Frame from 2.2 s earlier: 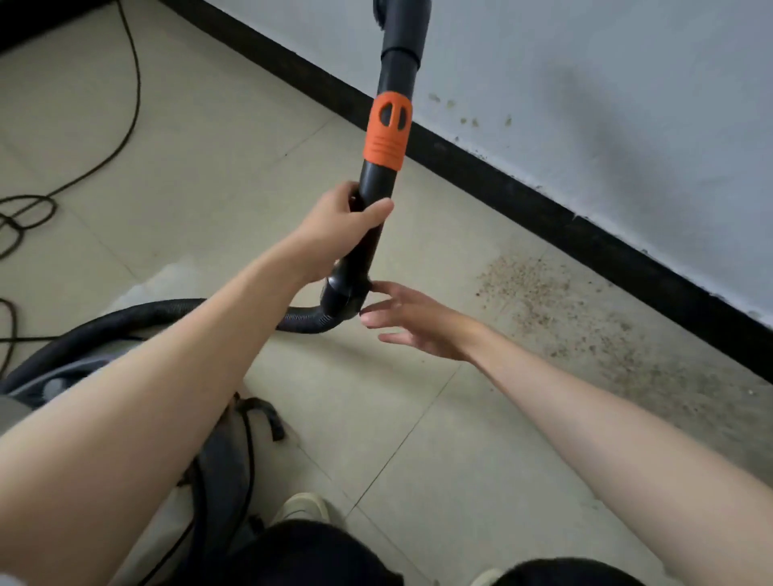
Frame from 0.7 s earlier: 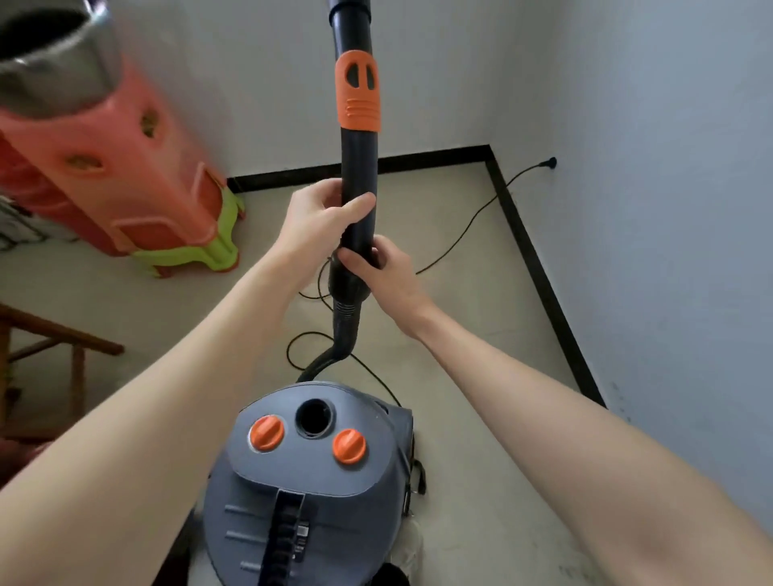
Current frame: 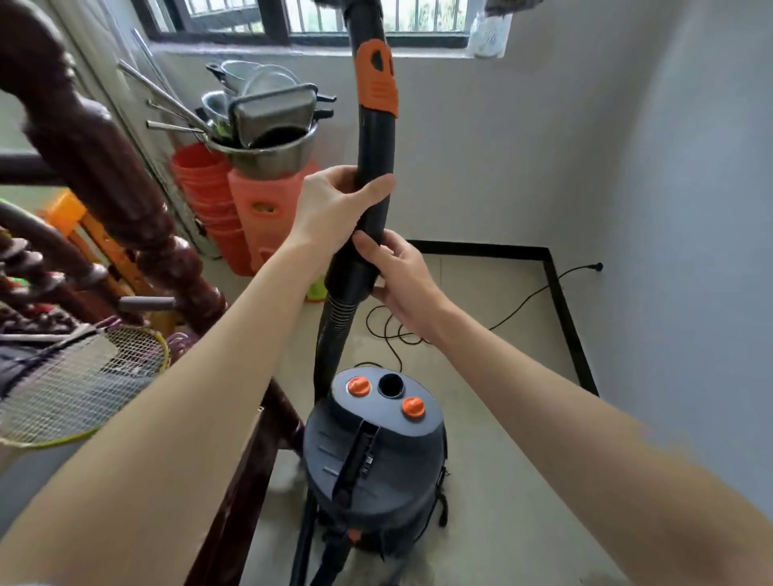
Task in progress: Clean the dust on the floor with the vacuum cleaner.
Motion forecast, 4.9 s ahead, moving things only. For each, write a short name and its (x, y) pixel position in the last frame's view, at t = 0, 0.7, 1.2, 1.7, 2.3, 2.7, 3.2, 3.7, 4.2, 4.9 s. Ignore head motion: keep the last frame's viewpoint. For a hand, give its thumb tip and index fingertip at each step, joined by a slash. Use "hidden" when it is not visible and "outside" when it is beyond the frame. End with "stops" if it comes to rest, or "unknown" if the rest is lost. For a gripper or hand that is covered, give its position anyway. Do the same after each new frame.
black vacuum hose with handle and brush nozzle: (376, 151) (733, 378) hidden hidden hidden outside outside outside outside outside
left hand: (394, 177)/(384, 173) (534, 522)/(535, 484) outside unknown
right hand: (356, 237)/(350, 238) (671, 437)/(626, 435) unknown

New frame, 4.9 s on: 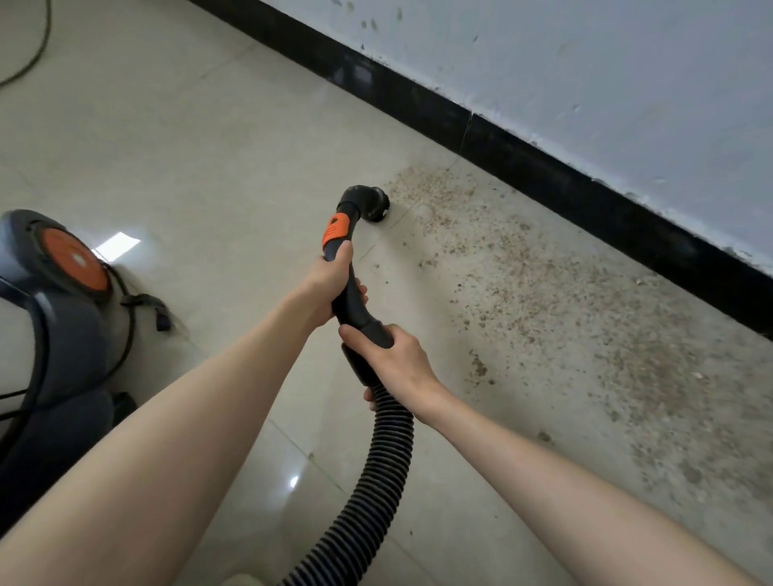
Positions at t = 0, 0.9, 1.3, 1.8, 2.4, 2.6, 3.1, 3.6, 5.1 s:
black vacuum hose with handle and brush nozzle: (349, 298) (302, 354) (375, 352) (229, 326) (316, 340) (345, 375) (399, 384) (383, 285) (415, 214)
left hand: (350, 247)/(347, 266) (288, 299)/(290, 323) (365, 293)/(366, 313) (202, 269)/(209, 290) (303, 284)/(302, 302) (332, 316)/(331, 333) (394, 323)/(387, 342) (371, 236)/(375, 260) (416, 171)/(410, 190)
right hand: (340, 325)/(360, 342) (311, 399)/(335, 410) (375, 393)/(397, 414) (229, 350)/(258, 367) (321, 377)/(344, 394) (353, 421)/(372, 437) (403, 436)/(421, 452) (381, 311)/(401, 336) (414, 232)/(424, 257)

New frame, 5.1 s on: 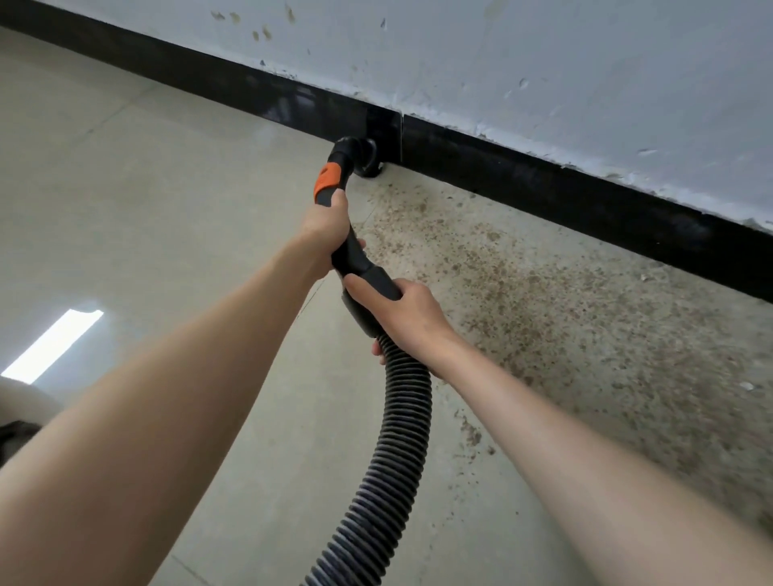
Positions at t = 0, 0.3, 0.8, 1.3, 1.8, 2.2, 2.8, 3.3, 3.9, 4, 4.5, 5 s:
black vacuum hose with handle and brush nozzle: (348, 251) (406, 287) (478, 328) (321, 250) (301, 270) (385, 298) (420, 310) (273, 272) (402, 324) (435, 332) (430, 323) (269, 320)
left hand: (342, 196)/(341, 220) (398, 220)/(394, 245) (471, 255)/(452, 276) (315, 192)/(314, 215) (297, 211)/(299, 234) (387, 234)/(382, 253) (427, 238)/(420, 263) (272, 216)/(274, 236) (405, 253)/(399, 271) (440, 259)/(431, 282) (433, 245)/(425, 271) (260, 253)/(264, 272)
right hand: (343, 279)/(367, 306) (403, 320)/(425, 347) (479, 369)/(496, 396) (310, 274)/(338, 303) (285, 297)/(314, 326) (377, 336)/(399, 368) (409, 342)/(424, 374) (249, 304)/(284, 341) (389, 365)/(410, 403) (425, 373)/(443, 413) (419, 360)/(432, 398) (254, 362)/(290, 390)

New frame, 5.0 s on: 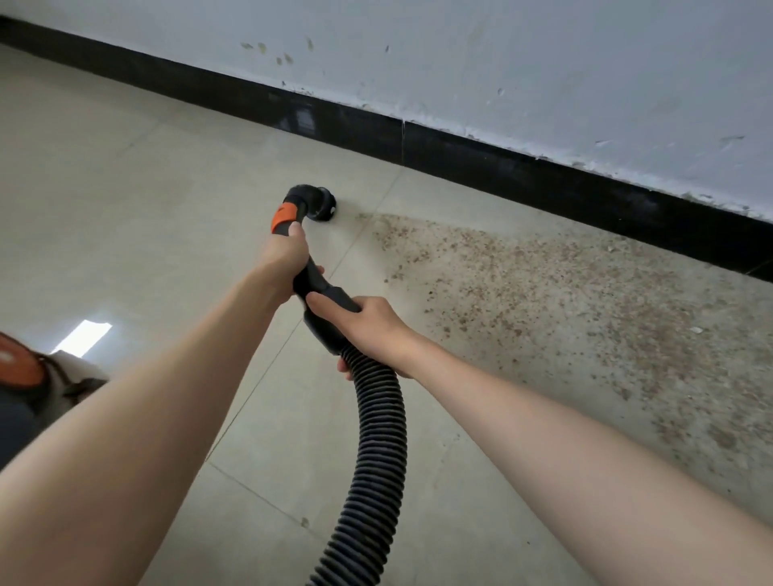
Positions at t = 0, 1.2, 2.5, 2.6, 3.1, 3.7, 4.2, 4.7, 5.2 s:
black vacuum hose with handle and brush nozzle: (308, 278) (492, 315) (483, 357) (505, 363) (393, 328) (439, 389) (535, 399) (414, 372) (452, 441)
left hand: (297, 228)/(297, 248) (496, 250)/(485, 273) (480, 288)/(474, 314) (503, 291)/(498, 319) (387, 268)/(381, 288) (429, 313)/(426, 339) (533, 320)/(522, 344) (398, 302)/(391, 324) (429, 362)/(421, 381)
right hand: (305, 298)/(329, 325) (492, 336)/(501, 371) (488, 392)/(499, 427) (508, 398)/(515, 432) (398, 361)/(415, 389) (446, 433)/(463, 464) (543, 439)/(545, 472) (432, 409)/(450, 445) (485, 499)/(506, 527)

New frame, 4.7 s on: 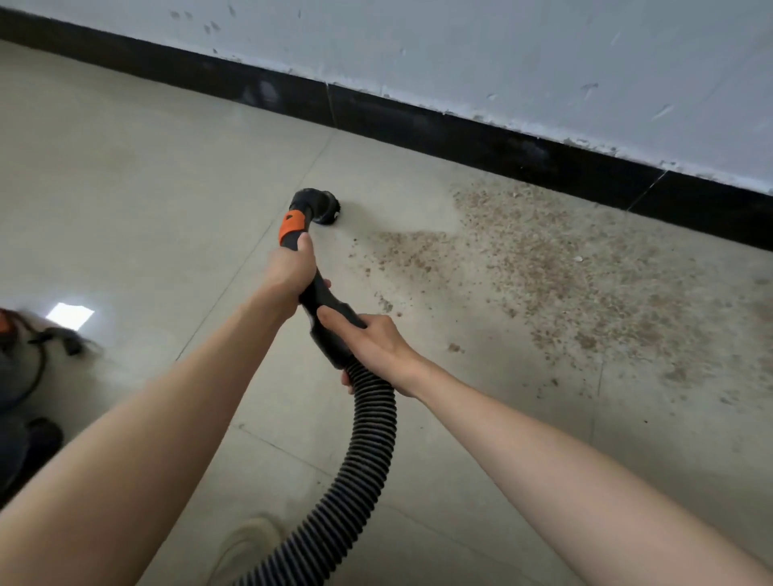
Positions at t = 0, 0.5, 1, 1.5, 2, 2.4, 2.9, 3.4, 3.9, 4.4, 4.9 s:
black vacuum hose with handle and brush nozzle: (314, 292) (337, 338) (397, 346) (454, 341) (337, 344) (350, 388) (435, 385) (370, 382) (379, 414) (432, 399) (445, 395)
left hand: (304, 238)/(305, 260) (324, 282)/(325, 302) (383, 287)/(383, 310) (448, 279)/(443, 301) (321, 286)/(323, 302) (328, 325)/(326, 340) (428, 316)/(422, 333) (353, 320)/(356, 338) (366, 342)/(368, 367) (431, 337)/(426, 354) (441, 346)/(446, 370)
right hand: (315, 311)/(337, 342) (344, 366)/(371, 393) (404, 381)/(426, 406) (457, 372)/(471, 400) (338, 373)/(366, 399) (355, 427)/(383, 450) (432, 420)/(448, 448) (373, 418)/(398, 439) (397, 468)/(419, 485) (415, 434)/(436, 444) (442, 419)/(450, 453)

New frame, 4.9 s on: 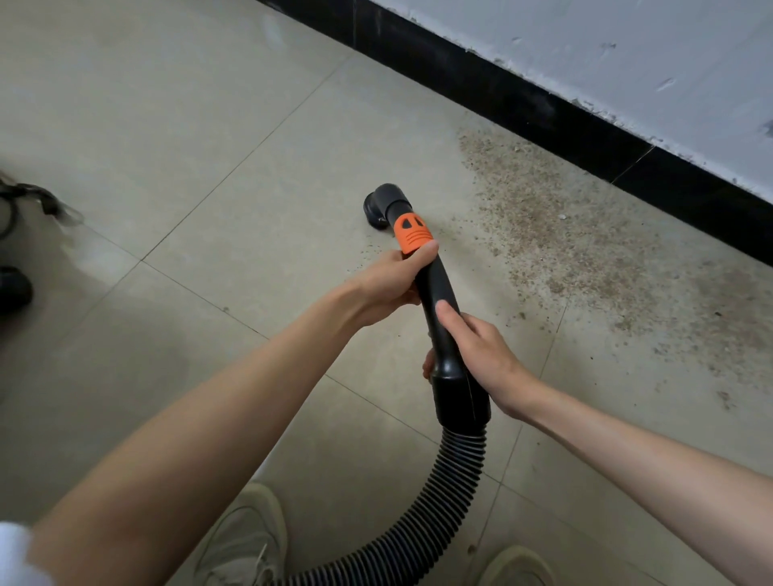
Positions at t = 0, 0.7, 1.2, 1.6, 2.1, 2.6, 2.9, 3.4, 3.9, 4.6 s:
black vacuum hose with handle and brush nozzle: (435, 288) (430, 325) (420, 351) (381, 382) (302, 352) (299, 403) (376, 404) (454, 420) (396, 431) (517, 392)
left hand: (438, 245)/(438, 269) (436, 293)/(432, 312) (411, 309)/(413, 325) (358, 340)/(366, 359) (262, 321)/(278, 335) (246, 391)/(281, 399) (328, 376)/(350, 391) (420, 374)/(429, 396) (344, 397)/(384, 421) (496, 347)/(514, 373)
right hand: (431, 303)/(432, 337) (431, 323)/(429, 359) (424, 354)/(433, 394) (382, 389)/(403, 422) (300, 355)/(327, 384) (297, 401)/(335, 420) (376, 404)/(404, 430) (444, 405)/(464, 457) (376, 416)/(424, 463) (510, 378)/(519, 424)

